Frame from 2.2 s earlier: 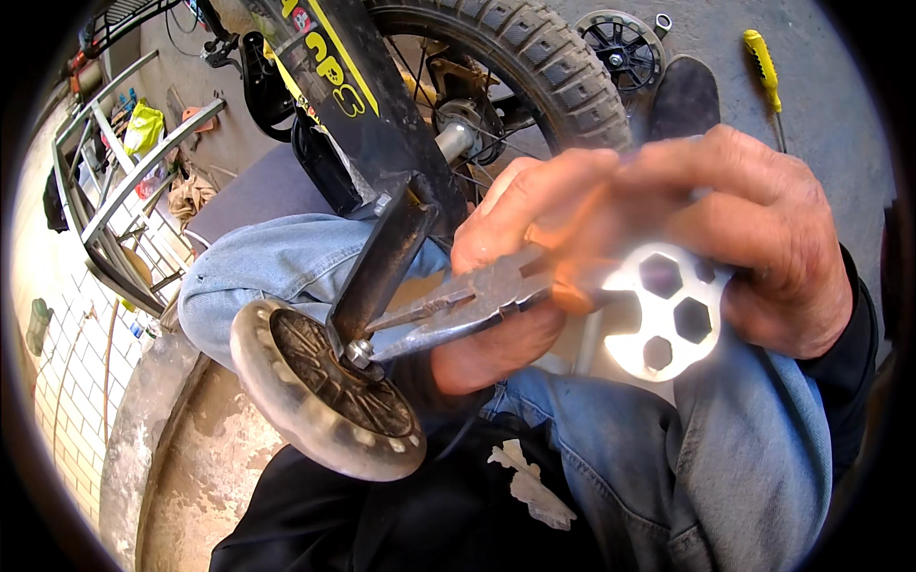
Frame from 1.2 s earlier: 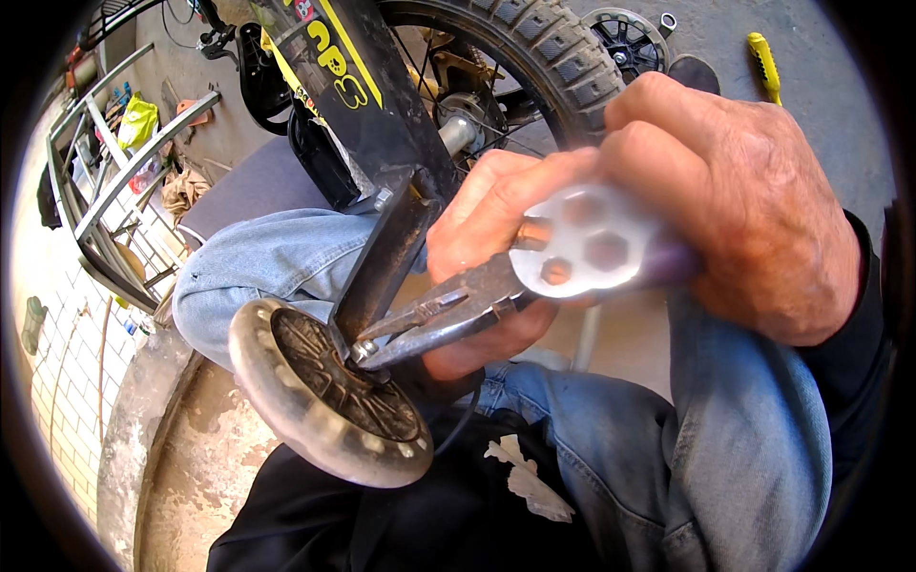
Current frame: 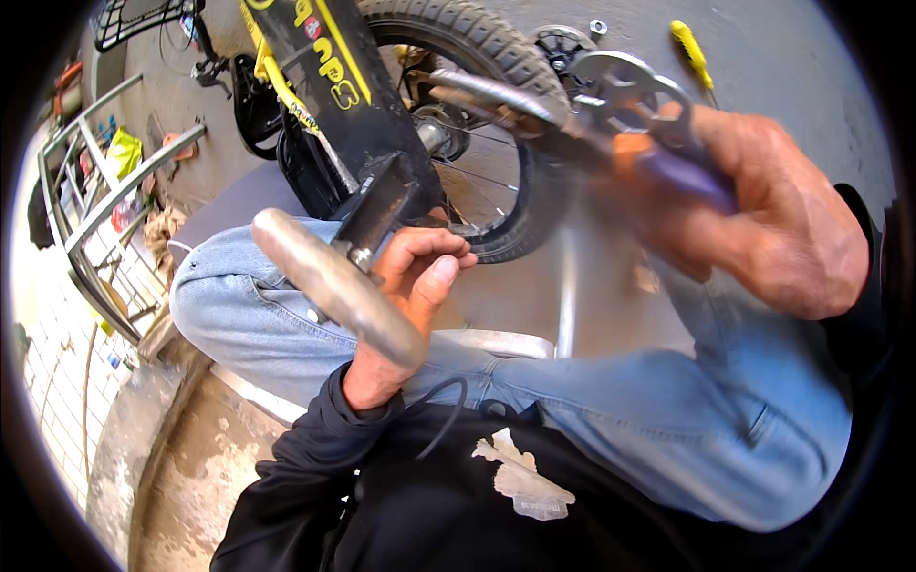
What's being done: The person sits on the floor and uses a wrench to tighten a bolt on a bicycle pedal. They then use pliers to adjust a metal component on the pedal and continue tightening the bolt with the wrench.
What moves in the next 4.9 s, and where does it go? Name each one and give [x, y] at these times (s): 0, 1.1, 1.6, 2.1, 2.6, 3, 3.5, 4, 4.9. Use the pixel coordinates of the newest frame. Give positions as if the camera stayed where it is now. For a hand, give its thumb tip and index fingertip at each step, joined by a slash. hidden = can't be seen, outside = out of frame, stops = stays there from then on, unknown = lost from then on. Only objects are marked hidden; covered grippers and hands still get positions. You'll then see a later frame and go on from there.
pliers with orange and purple handles: [587, 143] [455, 318] [444, 325] [434, 325] [462, 307] [491, 257] [500, 253] [486, 241] [481, 250]
flat silver multi-hole wrench: [637, 103] [506, 340] [502, 346] [502, 346] [509, 291] [506, 231] [528, 213] [535, 211] [520, 213]
left hand: [453, 262]/[461, 241] [489, 349]/[492, 316] [485, 340]/[485, 302] [473, 337]/[480, 291] [508, 326]/[502, 294] [507, 292]/[500, 249] [494, 275]/[498, 248] [449, 240]/[476, 234] [414, 192]/[510, 217]
right hand: [672, 215]/[632, 182] [506, 367]/[510, 341] [510, 363]/[510, 338] [521, 347]/[517, 319] [525, 340]/[538, 306] [508, 312]/[516, 277] [498, 285]/[520, 249] [510, 248]/[518, 226] [512, 263]/[518, 235]

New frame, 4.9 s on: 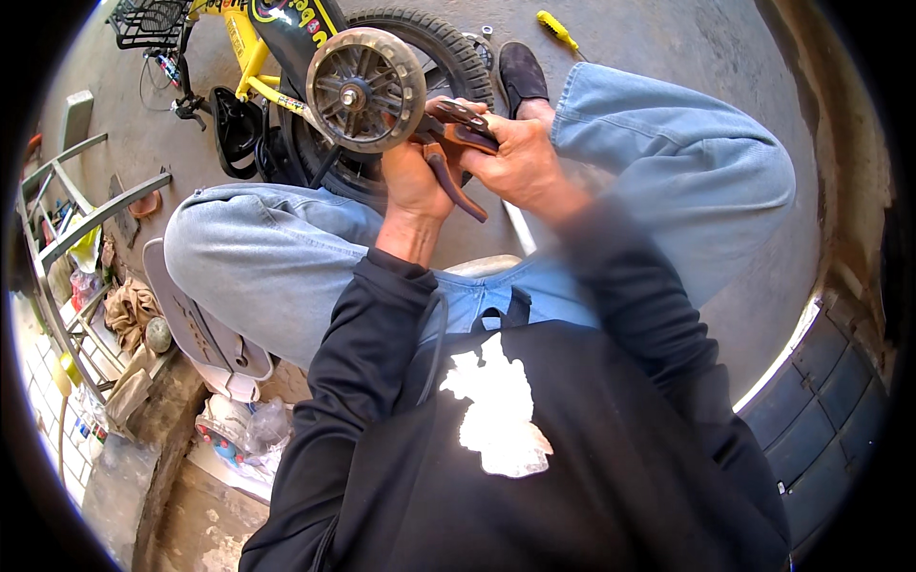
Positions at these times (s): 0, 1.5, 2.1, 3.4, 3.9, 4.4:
pliers with orange and purple handles: [441, 143] [436, 181] [438, 176] [423, 150] [417, 153] [423, 130]
flat silver multi-hole wrench: [461, 114] [486, 180] [500, 176] [499, 176] [485, 152] [535, 152]
left hand: [391, 103]/[455, 104] [389, 139]/[448, 178] [399, 141]/[460, 179] [397, 94]/[456, 147] [385, 101]/[448, 148] [384, 99]/[446, 143]
right hand: [465, 151]/[464, 136] [499, 190]/[515, 174] [504, 171]/[513, 153] [490, 160]/[510, 153] [494, 158]/[515, 149] [543, 129]/[514, 171]

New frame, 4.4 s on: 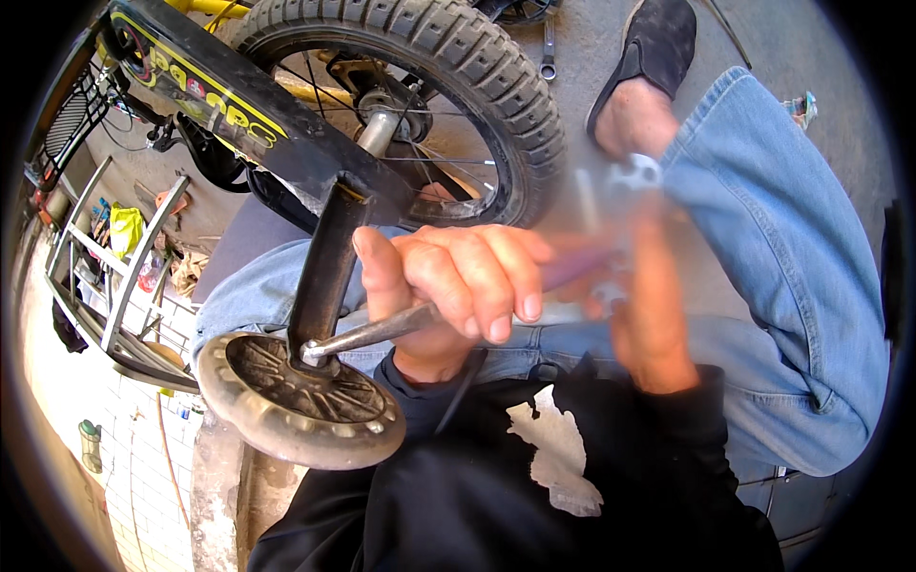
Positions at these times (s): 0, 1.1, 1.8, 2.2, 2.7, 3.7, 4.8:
pliers with orange and purple handles: [419, 316] [416, 317] [443, 302] [497, 274] [535, 255] [539, 250] [536, 262]
flat silver multi-hole wrench: [624, 229] [592, 196] [599, 174] hidden hidden [340, 362] [332, 342]
left hand: [347, 231]/[458, 335] [394, 261]/[492, 342] [387, 215]/[494, 323] [418, 175]/[514, 261] [411, 197]/[542, 219] [427, 178]/[531, 169] [435, 185]/[535, 218]
right hand: [645, 197]/[587, 245] [575, 215]/[541, 261] [594, 199]/[550, 252] [676, 201]/[632, 188] [639, 533]/[649, 442] [351, 415]/[440, 389] [308, 392]/[346, 406]

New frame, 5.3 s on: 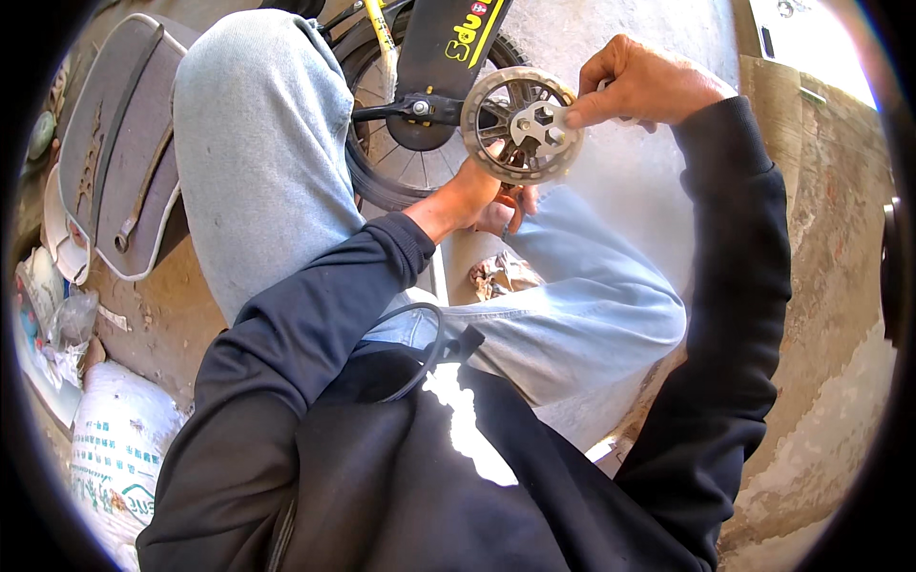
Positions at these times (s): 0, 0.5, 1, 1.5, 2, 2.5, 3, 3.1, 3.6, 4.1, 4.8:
flat silver multi-hole wrench: [551, 124] [558, 137] [552, 140] [544, 146] [528, 159] [510, 158] [549, 150] [537, 156] [556, 145] [562, 129] [561, 122]
left hand: [521, 146]/[535, 178] [526, 153]/[541, 172] [521, 139]/[545, 170] [518, 135]/[544, 168] [525, 153]/[533, 153] [518, 155]/[526, 170] [522, 144]/[541, 172] stops
right hand: [576, 118]/[594, 112] [574, 134]/[603, 141] [569, 139]/[595, 157] [564, 153]/[585, 177] [544, 175]/[528, 198] [523, 183]/[499, 196] [567, 177]/[560, 192] [563, 178]/[562, 196] [582, 145]/[585, 155] [583, 129]/[594, 129] [573, 102]/[598, 99]

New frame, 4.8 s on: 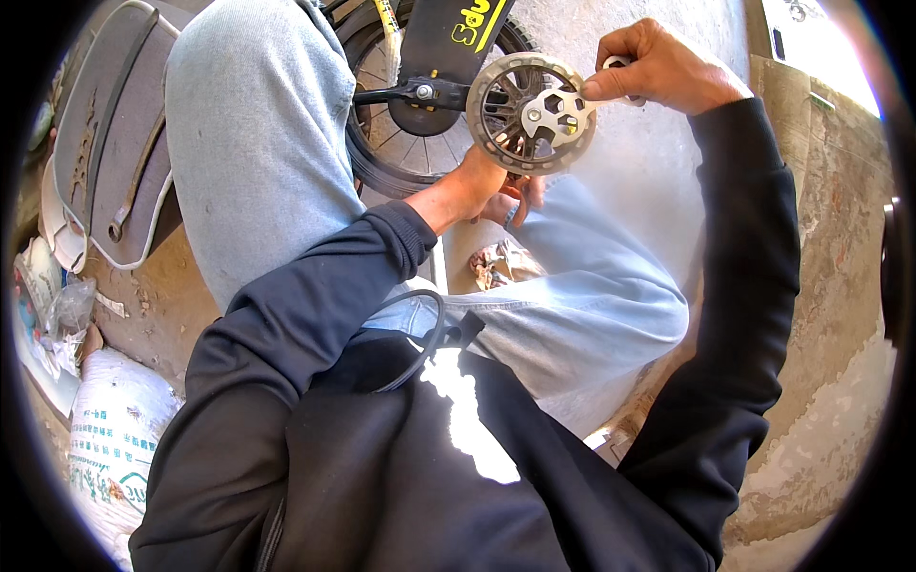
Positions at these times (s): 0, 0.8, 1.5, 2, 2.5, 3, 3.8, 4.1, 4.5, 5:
right hand: [583, 90]/[609, 89] [591, 100]/[609, 104] [590, 114]/[612, 123] [590, 108]/[606, 120] [609, 128]/[612, 140] [593, 129]/[598, 145] [598, 117]/[617, 130] [591, 107]/[620, 116] [589, 124]/[605, 142] [591, 109]/[611, 118]

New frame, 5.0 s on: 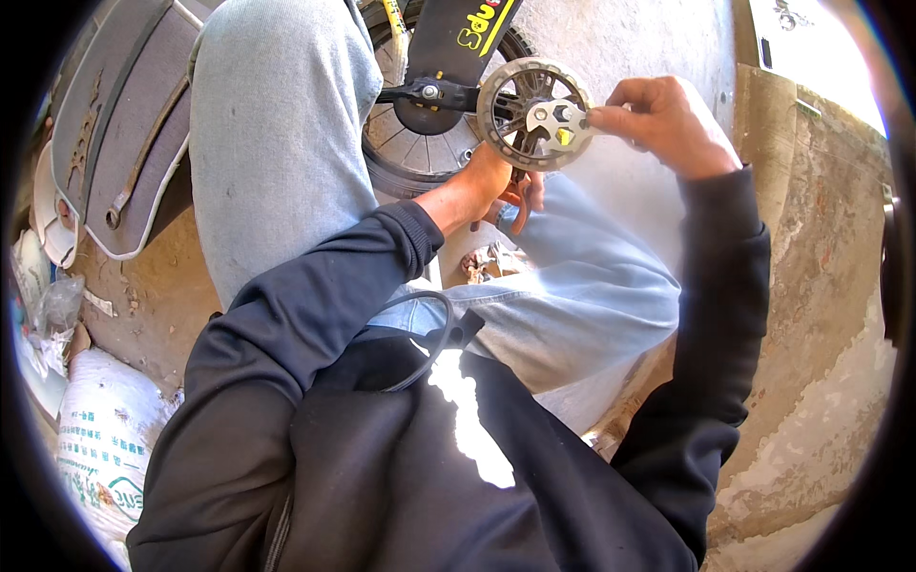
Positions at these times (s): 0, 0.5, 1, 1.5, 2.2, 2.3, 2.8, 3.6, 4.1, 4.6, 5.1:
pliers with orange and purple handles: [518, 197] [519, 199] [522, 198] [523, 199] [522, 198] [523, 197] [522, 196] [523, 198] [516, 190] [513, 190] [479, 196]
flat silver multi-hole wrench: [571, 122] [573, 127] [574, 125] [570, 125] [562, 131] [561, 131] [557, 134] [549, 136] [608, 111] hidden hidden
left hand: [522, 129]/[548, 168] [523, 130]/[546, 169] [522, 130]/[549, 168] [521, 131]/[548, 164] [517, 129]/[543, 175] [521, 133]/[544, 173] [523, 135]/[543, 171] [525, 135]/[545, 162] [520, 132]/[536, 174] [521, 134]/[536, 185] [492, 155]/[497, 200]
right hand: [593, 115]/[610, 123] [596, 123]/[617, 138] [585, 141]/[607, 130] [579, 142]/[609, 134] [565, 146]/[598, 144] [563, 145]/[595, 145] [557, 149]/[591, 156] [545, 152]/[578, 170] [612, 136]/[626, 157] [589, 181]/[597, 210] [508, 209]/[488, 212]

